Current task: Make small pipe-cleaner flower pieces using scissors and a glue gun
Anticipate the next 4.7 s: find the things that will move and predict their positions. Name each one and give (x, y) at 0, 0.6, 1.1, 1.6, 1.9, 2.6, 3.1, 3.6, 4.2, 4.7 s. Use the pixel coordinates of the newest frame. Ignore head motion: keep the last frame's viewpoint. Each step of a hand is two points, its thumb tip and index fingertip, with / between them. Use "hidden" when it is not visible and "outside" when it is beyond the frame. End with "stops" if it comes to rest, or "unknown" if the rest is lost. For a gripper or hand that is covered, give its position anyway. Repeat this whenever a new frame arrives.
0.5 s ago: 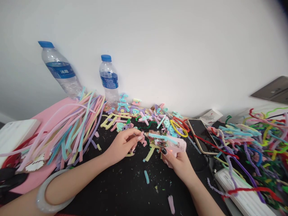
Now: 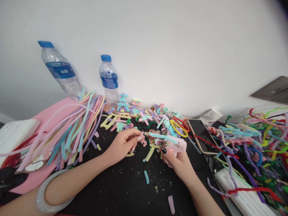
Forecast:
small pink pipe-cleaner piece: (142, 139) (142, 139) (142, 139) (142, 138) (142, 138) (142, 138) (141, 137) (141, 135) stops

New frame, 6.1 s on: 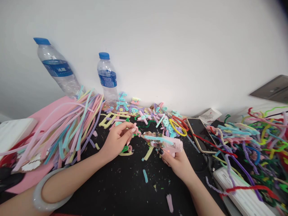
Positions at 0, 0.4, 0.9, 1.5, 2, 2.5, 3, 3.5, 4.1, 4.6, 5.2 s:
pink glue gun: (167, 144) (167, 144) (168, 143) (167, 142) (177, 135) (172, 127) stops
small pink pipe-cleaner piece: (136, 130) (136, 130) (137, 131) (137, 131) (137, 130) (140, 136) (143, 140) (145, 144) (144, 144) (144, 145) (147, 150)
yellow pipe-cleaner piece with pink curl: (150, 149) (150, 149) (150, 149) (150, 149) (150, 149) (150, 149) (150, 149) (150, 149) (157, 142) (156, 145) (157, 147)
left hand: (135, 128)/(136, 131) (135, 128)/(137, 132) (137, 129)/(138, 134) (137, 128)/(137, 134) (136, 128)/(136, 131) (137, 133)/(139, 138) (139, 140)/(142, 143) (141, 143)/(142, 146) (142, 143)/(141, 149) (141, 144)/(140, 150) (144, 148)/(143, 157)
right hand: (160, 150)/(157, 146) (161, 149)/(158, 147) (161, 148)/(159, 148) (161, 148)/(159, 148) (171, 140)/(169, 141) (177, 138)/(178, 124) (168, 142)/(166, 138) (162, 148)/(157, 145) (163, 145)/(157, 143) (157, 146)/(158, 144) (157, 147)/(158, 139)

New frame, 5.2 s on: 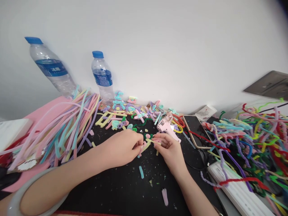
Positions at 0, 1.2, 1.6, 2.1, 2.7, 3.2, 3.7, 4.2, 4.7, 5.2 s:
yellow pipe-cleaner piece with pink curl: (149, 142) (150, 143) (151, 143) (153, 140) (152, 139) (153, 141) (151, 142) (151, 143) (151, 143) (155, 141)
left hand: (139, 145)/(138, 154) (145, 145)/(140, 154) (145, 146)/(142, 157) (143, 141)/(143, 140) (144, 147)/(142, 155) (145, 148)/(142, 150) (144, 148)/(143, 147) (145, 147)/(142, 150) (144, 147)/(143, 149) (140, 142)/(143, 141)
right hand: (152, 143)/(154, 137) (151, 145)/(152, 142) (153, 143)/(154, 140) (157, 140)/(157, 138) (156, 140)/(157, 137) (153, 143)/(156, 141) (151, 146)/(153, 143) (150, 147)/(150, 146) (150, 148)/(150, 147) (152, 145)/(152, 145)

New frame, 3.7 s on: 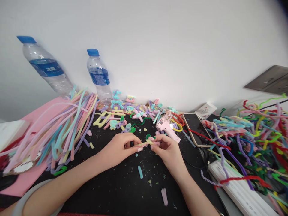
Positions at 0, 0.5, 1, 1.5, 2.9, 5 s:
small pink pipe-cleaner piece: (142, 147) (142, 147) (143, 146) (143, 142) (143, 146) (133, 149)
yellow pipe-cleaner piece with pink curl: (150, 141) (150, 143) (150, 143) (153, 140) (156, 141) (140, 140)
left hand: (143, 147)/(141, 147) (143, 146)/(141, 149) (142, 146)/(142, 148) (138, 142)/(141, 140) (139, 145)/(144, 140) (110, 118)/(112, 124)
right hand: (149, 145)/(151, 142) (148, 146)/(148, 145) (148, 148)/(148, 147) (150, 144)/(150, 145) (148, 146)/(147, 147) (164, 106)/(160, 108)

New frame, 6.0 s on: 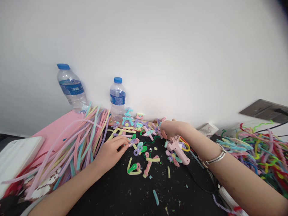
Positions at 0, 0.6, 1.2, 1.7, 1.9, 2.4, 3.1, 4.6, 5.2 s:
short light blue pipe cleaner: hidden (162, 150) (148, 158) (165, 155) (165, 154) (157, 166) (155, 166) (154, 175) (154, 173)
left hand: (128, 144)/(128, 148) (129, 144)/(129, 149) (148, 164)/(146, 161) (132, 140)/(130, 151) (128, 152)/(119, 161) (153, 161)/(154, 171) (150, 165)/(153, 170) (152, 167)/(149, 178) (152, 165)/(147, 177)
right hand: (167, 133)/(165, 132) (163, 138)/(158, 133) (156, 160)/(156, 152) (171, 159)/(168, 160) (172, 159)/(169, 158) (163, 169)/(159, 168) (161, 168)/(155, 168) (156, 173)/(155, 185) (157, 172)/(156, 181)

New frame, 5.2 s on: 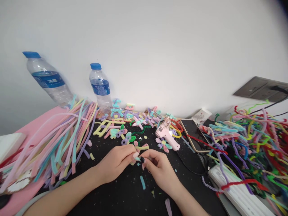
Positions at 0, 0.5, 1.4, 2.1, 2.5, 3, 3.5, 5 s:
short light blue pipe cleaner: (138, 159) (139, 160) (138, 154) (148, 160) (150, 157) (149, 159) (149, 159) (146, 170)
left hand: (136, 152)/(131, 163) (137, 155)/(134, 164) (138, 148)/(136, 161) (144, 165)/(138, 177) (138, 159)/(138, 165) (136, 163)/(135, 170) (138, 165)/(141, 173) (140, 194)/(137, 196)
right hand: (141, 159)/(140, 166) (144, 158)/(140, 163) (143, 162)/(139, 163) (144, 159)/(147, 162) (145, 158)/(149, 160) (144, 159)/(150, 162) (144, 157)/(152, 162) (140, 178)/(143, 174)

